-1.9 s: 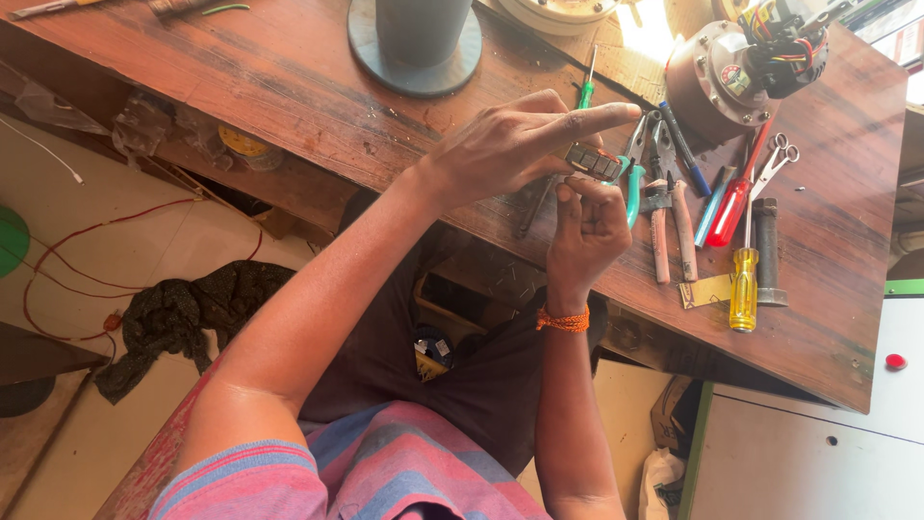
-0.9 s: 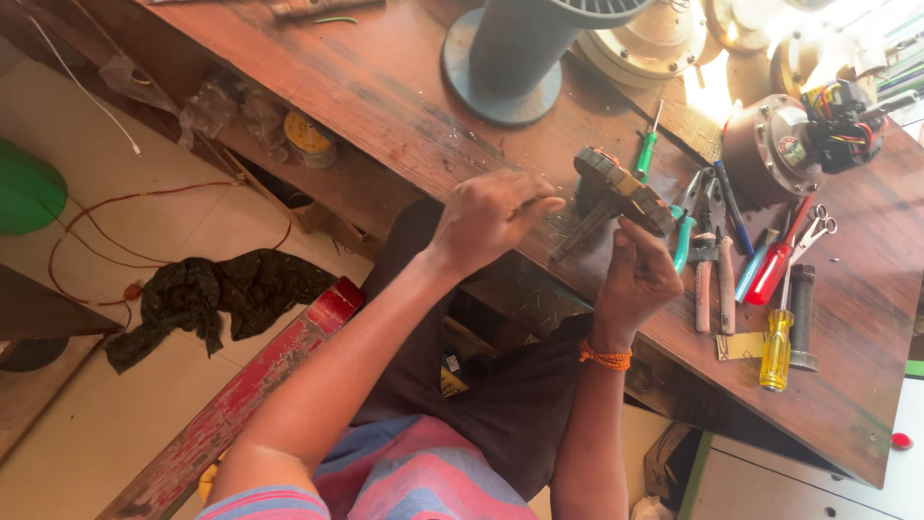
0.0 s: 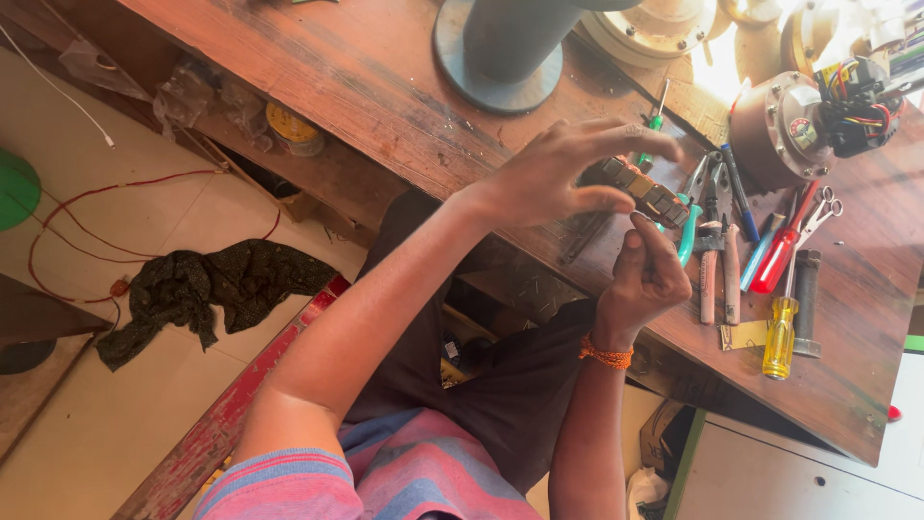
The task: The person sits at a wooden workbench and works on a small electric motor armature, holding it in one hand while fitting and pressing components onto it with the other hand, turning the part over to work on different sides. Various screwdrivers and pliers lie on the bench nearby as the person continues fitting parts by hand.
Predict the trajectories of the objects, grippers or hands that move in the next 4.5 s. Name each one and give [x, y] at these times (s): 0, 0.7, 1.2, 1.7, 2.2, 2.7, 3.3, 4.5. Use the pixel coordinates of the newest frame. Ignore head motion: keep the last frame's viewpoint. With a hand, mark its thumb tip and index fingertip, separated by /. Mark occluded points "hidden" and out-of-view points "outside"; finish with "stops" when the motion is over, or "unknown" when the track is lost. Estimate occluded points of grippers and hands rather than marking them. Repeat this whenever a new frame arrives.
small motor armature with copper windings: [640, 191] [649, 199] [648, 197] [650, 198] [625, 183] stops
left hand: [634, 217]/[673, 150] [633, 206]/[646, 184] [623, 221]/[642, 184] [620, 208]/[643, 184] [597, 225]/[637, 218] [621, 228]/[624, 221] [626, 208]/[612, 208] [629, 201]/[621, 197]
right hand: [635, 228]/[641, 216] [624, 232]/[633, 219] [618, 229]/[627, 214] [615, 227]/[626, 213] [612, 239]/[631, 221] [658, 265]/[665, 241] [658, 193]/[658, 178] [686, 220]/[695, 212]

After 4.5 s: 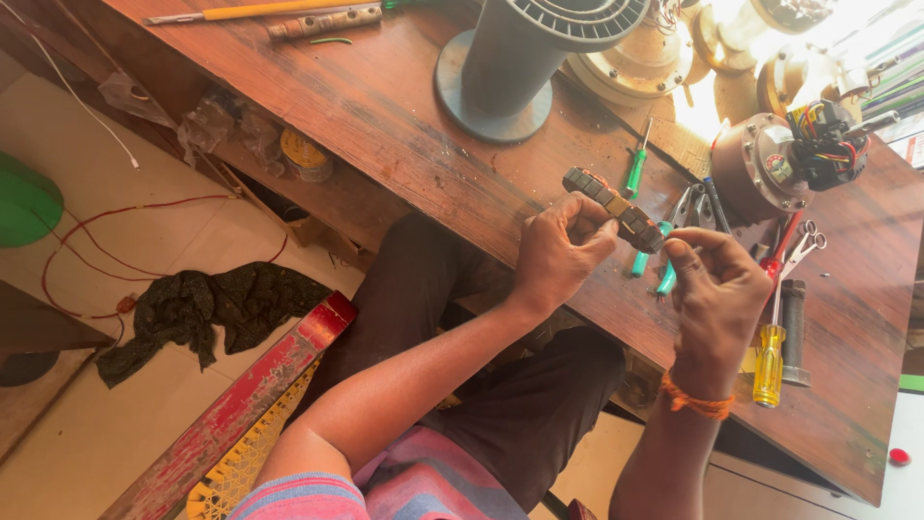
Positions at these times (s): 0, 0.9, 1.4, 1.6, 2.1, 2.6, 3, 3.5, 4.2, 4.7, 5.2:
small motor armature with copper windings: [614, 208] [643, 229] [632, 223] [631, 219] [632, 221] [631, 226] [636, 231] [612, 207] [615, 206] [615, 206] [637, 234]
left hand: [614, 225]/[607, 221] [636, 247]/[735, 187] [615, 239]/[720, 145] [617, 242]/[709, 180] [613, 233]/[673, 230] [638, 237]/[690, 197] [630, 238]/[679, 221] [601, 247]/[606, 241] [622, 225]/[606, 225] [617, 222]/[604, 224] [633, 253]/[706, 196]
right hand: [668, 243]/[677, 237] [676, 214]/[680, 214] [655, 256]/[663, 251] [631, 256]/[639, 250] [605, 257]/[615, 249] [584, 248]/[592, 241] [586, 255]/[595, 245] [628, 282]/[625, 265] [646, 193]/[648, 189] [665, 204]/[669, 204] [668, 238]/[668, 237]

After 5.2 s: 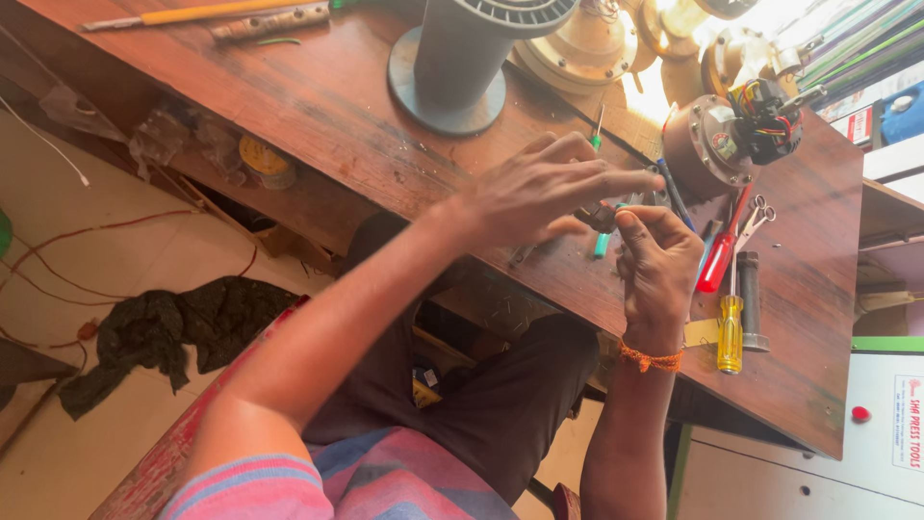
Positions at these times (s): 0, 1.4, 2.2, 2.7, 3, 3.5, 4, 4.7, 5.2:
small motor armature with copper windings: [592, 214] [587, 209] [565, 188] [569, 191] [571, 189] [570, 190] [569, 188] [590, 212] [569, 193]
left hand: [591, 233]/[650, 171] [575, 205]/[637, 175] [570, 229]/[567, 223] [569, 210]/[561, 210] [571, 210]/[561, 214] [575, 202]/[565, 201] [574, 207]/[568, 199] [563, 232]/[635, 193] [552, 244]/[572, 234]
right hand: [625, 218]/[625, 217] [560, 243]/[565, 240] [600, 236]/[603, 226] [599, 177]/[601, 171] [598, 170]/[600, 168] [624, 207]/[628, 206] [595, 232]/[605, 228] [569, 241]/[574, 233] [578, 268]/[573, 268]

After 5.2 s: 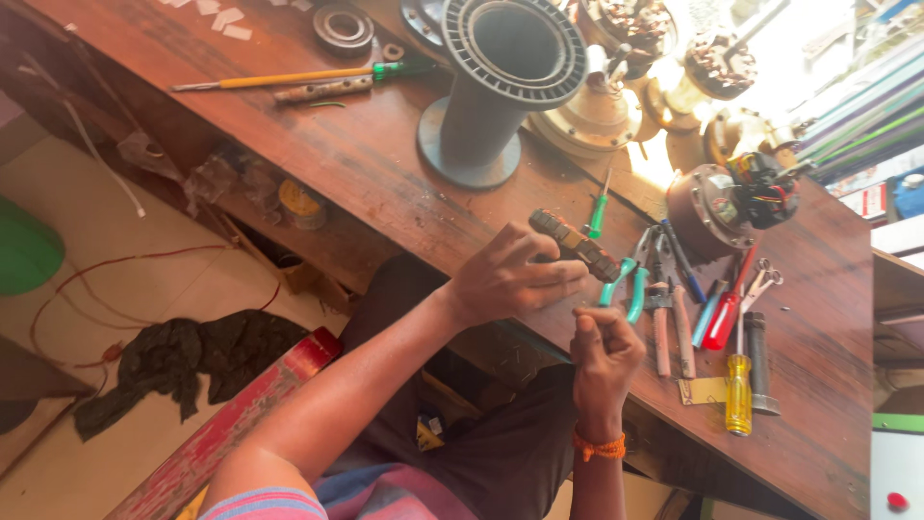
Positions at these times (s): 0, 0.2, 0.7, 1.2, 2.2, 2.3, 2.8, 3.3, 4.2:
left hand: [558, 290]/[576, 282] [560, 289]/[580, 279] [550, 286]/[565, 276] [547, 283]/[566, 270] [572, 260]/[573, 256] [571, 259]/[571, 252] [576, 256]/[575, 258] stops
right hand: [584, 316]/[579, 316] [585, 323]/[583, 317] [577, 307]/[571, 298] [603, 318]/[586, 306] [622, 234]/[623, 231] [626, 243]/[627, 239] [655, 258]/[660, 255] [657, 273]/[662, 267] [592, 319]/[593, 314]

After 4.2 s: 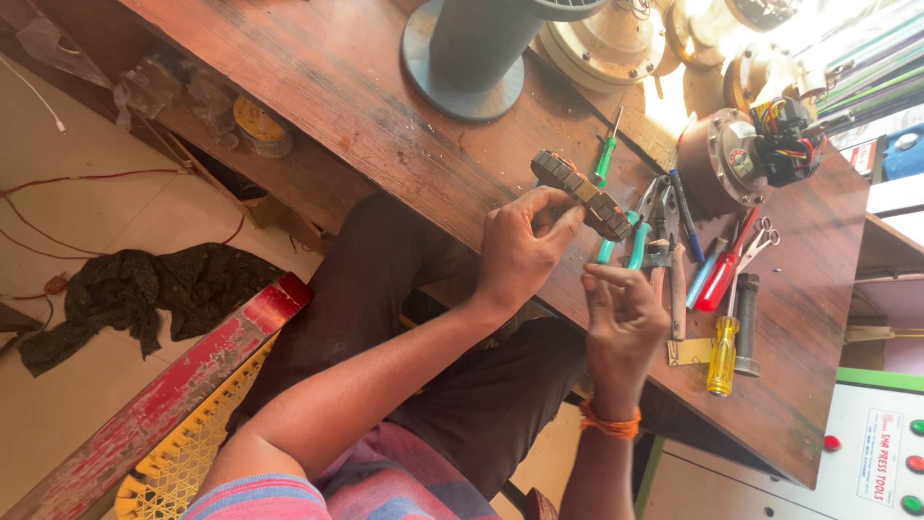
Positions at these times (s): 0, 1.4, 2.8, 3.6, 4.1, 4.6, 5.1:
left hand: [582, 213]/[571, 210] [584, 207]/[571, 206] [577, 215]/[570, 216] [582, 211]/[571, 219] [585, 209]/[574, 209] [573, 244]/[593, 224] [582, 240]/[581, 239]
right hand: [588, 277]/[590, 272] [628, 187]/[628, 184] [624, 170]/[630, 170] [634, 167]/[639, 162] [621, 244]/[626, 244] [582, 257]/[588, 255] [629, 269]/[632, 262]

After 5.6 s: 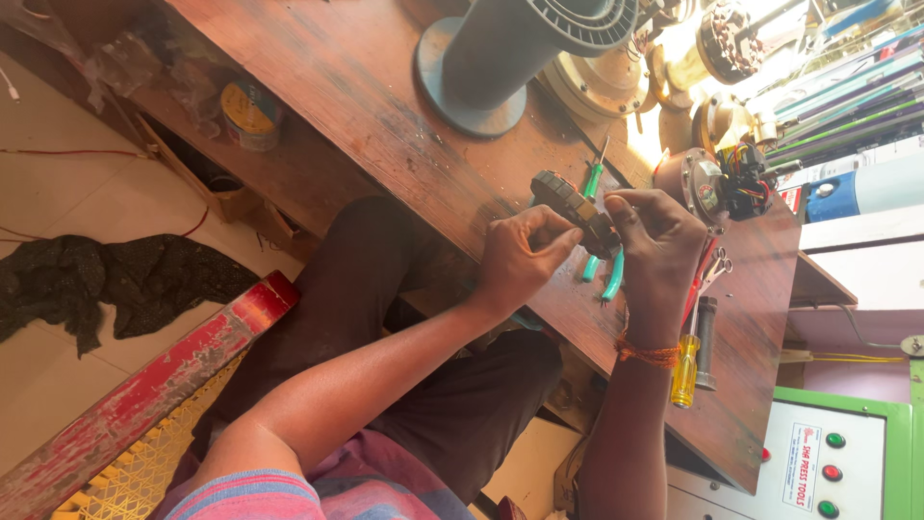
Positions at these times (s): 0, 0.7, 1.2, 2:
left hand: [578, 231]/[573, 230] [582, 226]/[572, 227] [581, 226]/[574, 217] [566, 256]/[586, 244]
right hand: [609, 200]/[610, 195] [630, 215]/[632, 213] [607, 256]/[613, 255] [579, 268]/[586, 258]

